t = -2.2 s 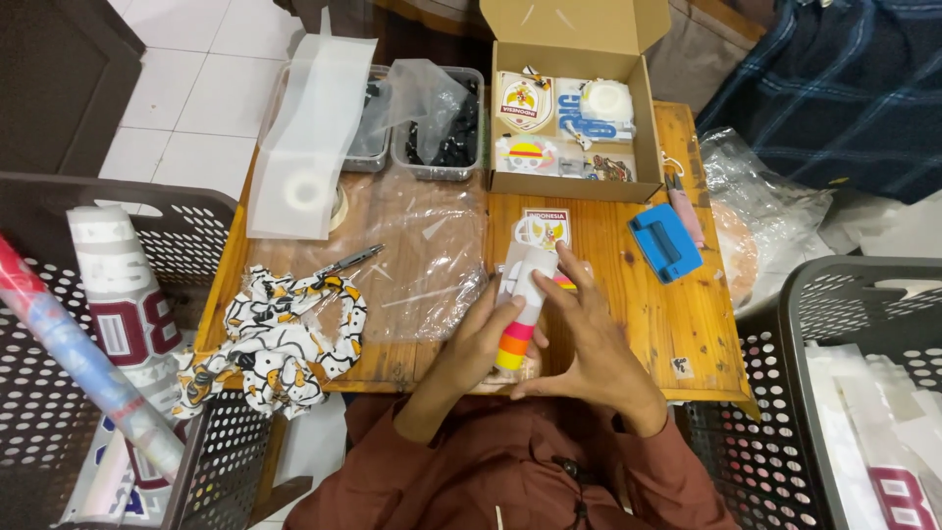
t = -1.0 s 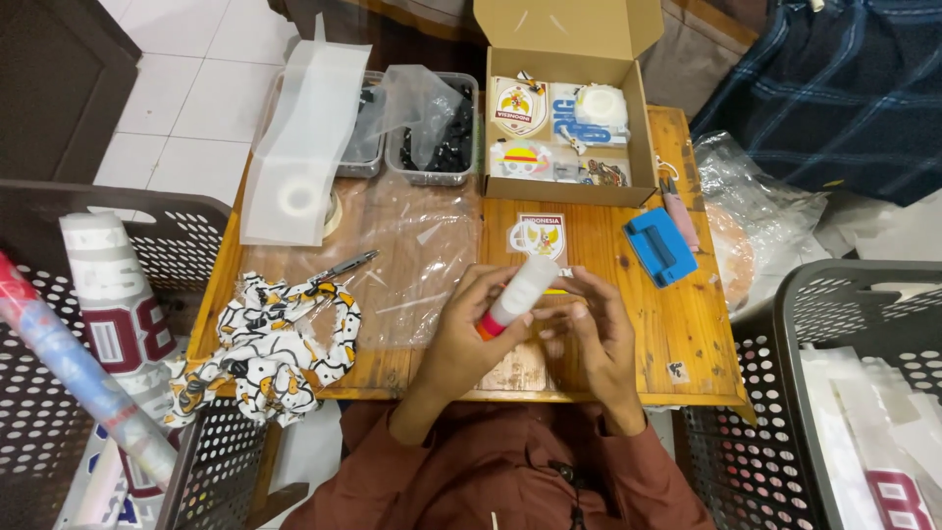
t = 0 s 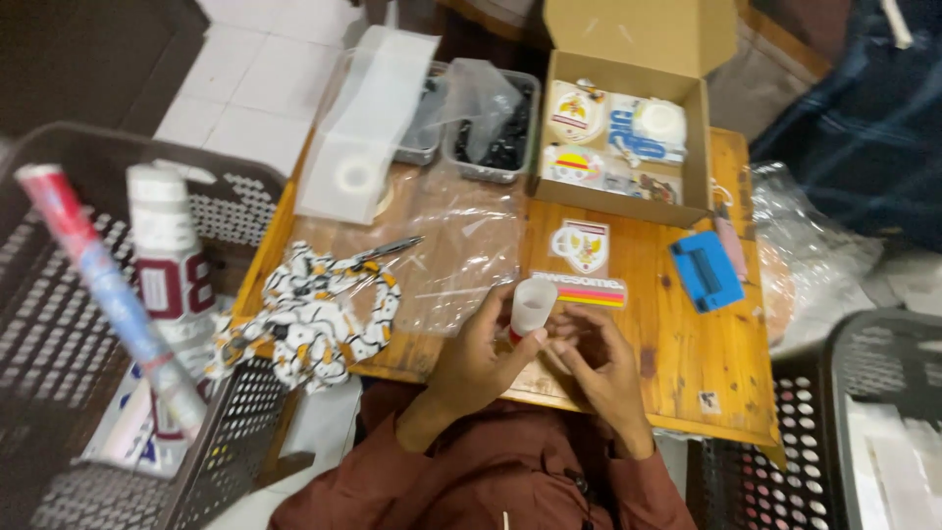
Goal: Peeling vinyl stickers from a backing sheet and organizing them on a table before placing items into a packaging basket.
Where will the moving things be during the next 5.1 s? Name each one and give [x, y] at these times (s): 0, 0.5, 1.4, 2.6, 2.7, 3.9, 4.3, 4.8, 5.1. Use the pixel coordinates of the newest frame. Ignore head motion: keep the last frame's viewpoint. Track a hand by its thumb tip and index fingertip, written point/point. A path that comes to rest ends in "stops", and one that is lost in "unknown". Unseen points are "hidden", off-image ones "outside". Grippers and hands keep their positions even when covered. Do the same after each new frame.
rolled translucent sticker sheet with pink, orange and yellow stripes: [530, 312] [228, 294] [191, 361] [541, 366] [541, 366] [539, 356] [525, 355] [429, 346] [117, 288]
left hand: [539, 341]/[531, 291] [258, 311]/[227, 252] [202, 366]/[199, 318] [542, 383]/[534, 358] [544, 383]/[537, 358] [538, 373]/[521, 359] [512, 371]/[498, 357] [429, 367]/[411, 349] [114, 320]/[80, 313]
right hand: [555, 343]/[567, 303] [558, 341]/[555, 326] [566, 338]/[564, 331] [566, 379]/[571, 344] [565, 376]/[569, 343] [574, 373]/[580, 330] [572, 370]/[572, 335] [572, 362]/[572, 334] [575, 354]/[575, 339]

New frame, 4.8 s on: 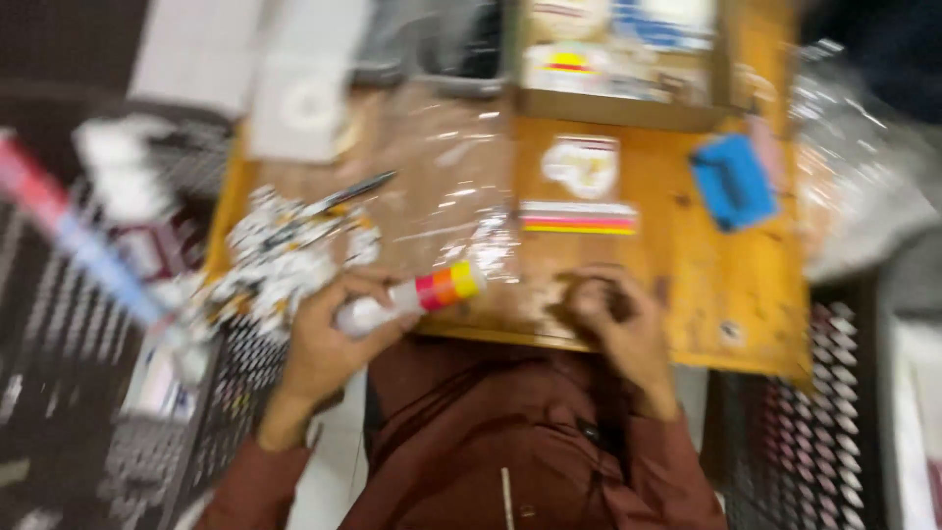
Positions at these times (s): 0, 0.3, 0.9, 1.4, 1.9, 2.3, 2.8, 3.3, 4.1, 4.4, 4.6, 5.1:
rolled translucent sticker sheet with pink, orange and yellow stripes: [409, 299] [39, 267] [98, 381] [118, 377] [136, 373] [135, 372] [162, 382] [157, 383] [157, 383] [157, 383] [157, 383] hidden
striped 'awesome.' sticker: [578, 218] [578, 218] [578, 218] [578, 218] [578, 218] [578, 218] [578, 218] [578, 218] [578, 227] [575, 238] stops
left hand: [410, 322]/[388, 305] [55, 298]/[10, 294] [107, 374]/[76, 380] [128, 376]/[111, 371] [142, 365]/[115, 362] [140, 361]/[112, 356] [170, 383]/[151, 373] [103, 325]/[78, 336] [544, 266]/[551, 215] [550, 281]/[564, 230] [558, 211]/[562, 162] [558, 152]/[562, 90]
right hand: [573, 304]/[574, 273] [576, 296]/[578, 279] [593, 268]/[595, 262] [602, 258]/[612, 256] [603, 258]/[611, 258] [602, 258]/[611, 260] [594, 258]/[602, 260] [581, 276]/[580, 274] [625, 241]/[644, 222] [622, 248]/[635, 233] [663, 245]/[674, 224] [685, 86]/[692, 71]

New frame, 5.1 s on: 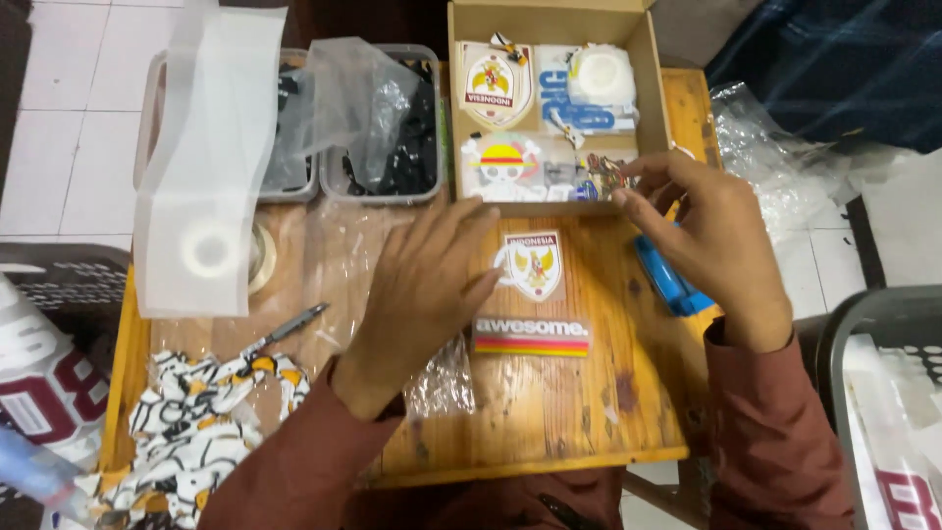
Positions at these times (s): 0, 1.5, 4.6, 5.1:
translucent 'BIG ORET' sheet with maroon 80: [892, 456] [892, 456] [934, 454] outside
left hand: [501, 274]/[494, 211] [583, 307]/[569, 365] unknown
right hand: [619, 197]/[623, 179] [752, 146]/[753, 158] [920, 516]/[923, 508] outside

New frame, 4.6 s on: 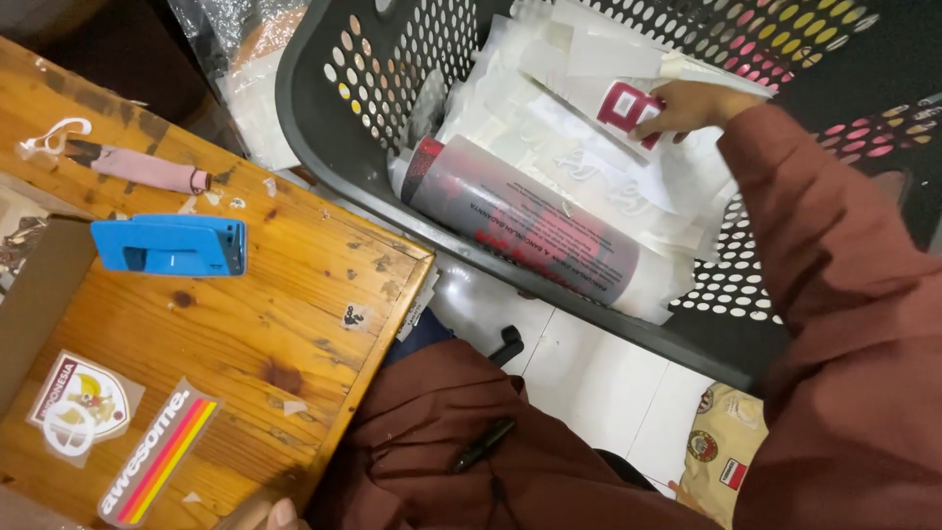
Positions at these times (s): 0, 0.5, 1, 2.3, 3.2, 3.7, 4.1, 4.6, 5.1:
translucent 'BIG ORET' sheet with maroon 80: [596, 85] [633, 96] hidden [261, 393] [267, 186] [514, 144] [603, 129] [593, 115] [599, 77]
right hand: [635, 138]/[640, 122] [707, 110]/[685, 111] unknown

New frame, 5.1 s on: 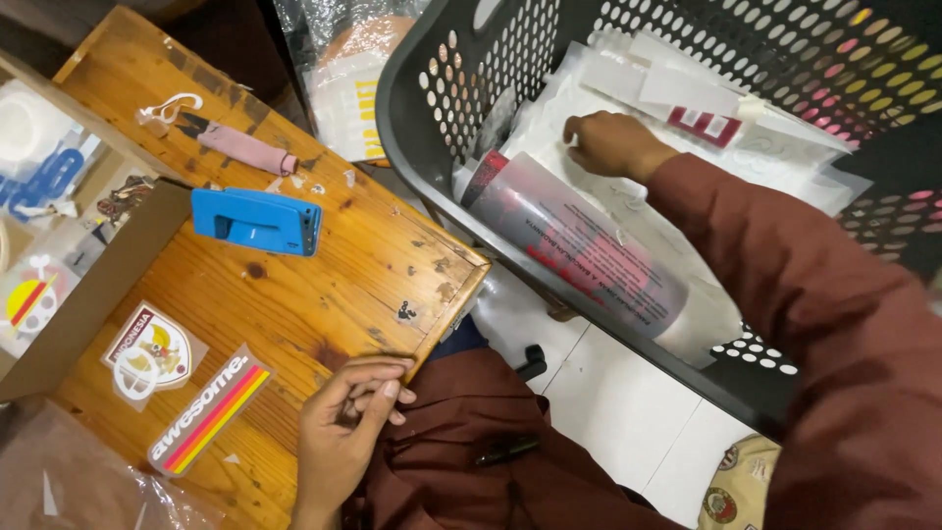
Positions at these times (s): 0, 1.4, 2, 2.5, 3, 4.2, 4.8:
black item in a clear plastic packet: [499, 118] [544, 64] [556, 66] [549, 75] [538, 96] [498, 116] [491, 121]
right hand: [573, 147]/[568, 138] [607, 7]/[610, 4] outside [623, 6]/[625, 5] [585, 32]/[589, 29] [555, 47]/[562, 49] [506, 106]/[510, 78]

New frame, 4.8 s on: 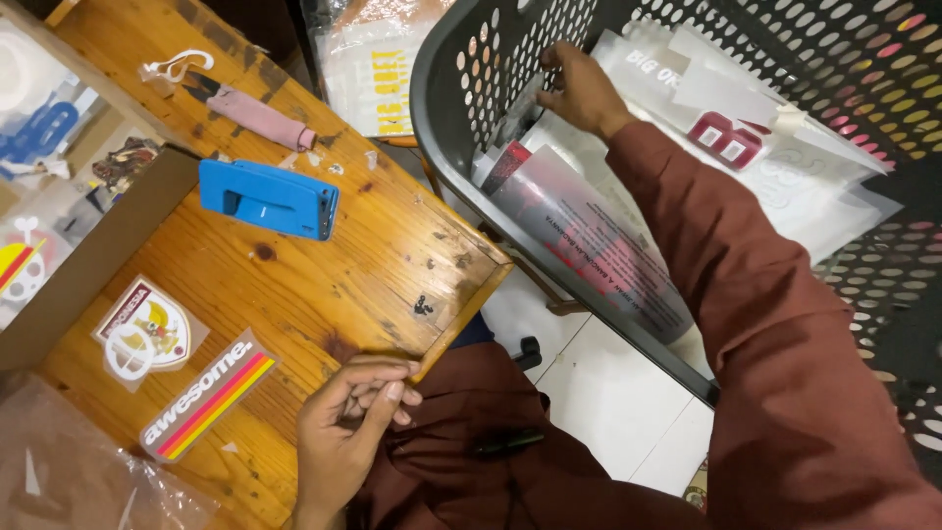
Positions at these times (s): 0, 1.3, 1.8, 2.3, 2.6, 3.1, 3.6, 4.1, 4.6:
black item in a clear plastic packet: [520, 109] hidden hidden hidden [523, 107] [521, 114] [518, 114] [559, 65] [548, 93]
left hand: [398, 387]/[410, 376] [373, 409]/[387, 393] [375, 402]/[387, 386] [406, 386]/[417, 371] stops
right hand: [536, 93]/[543, 63] [540, 94]/[543, 100] [552, 85]/[548, 86] [629, 15]/[623, 9] [603, 38]/[595, 33] [538, 103]/[534, 76] [542, 94]/[543, 91] [591, 1]/[600, 10] [572, 50]/[569, 33]

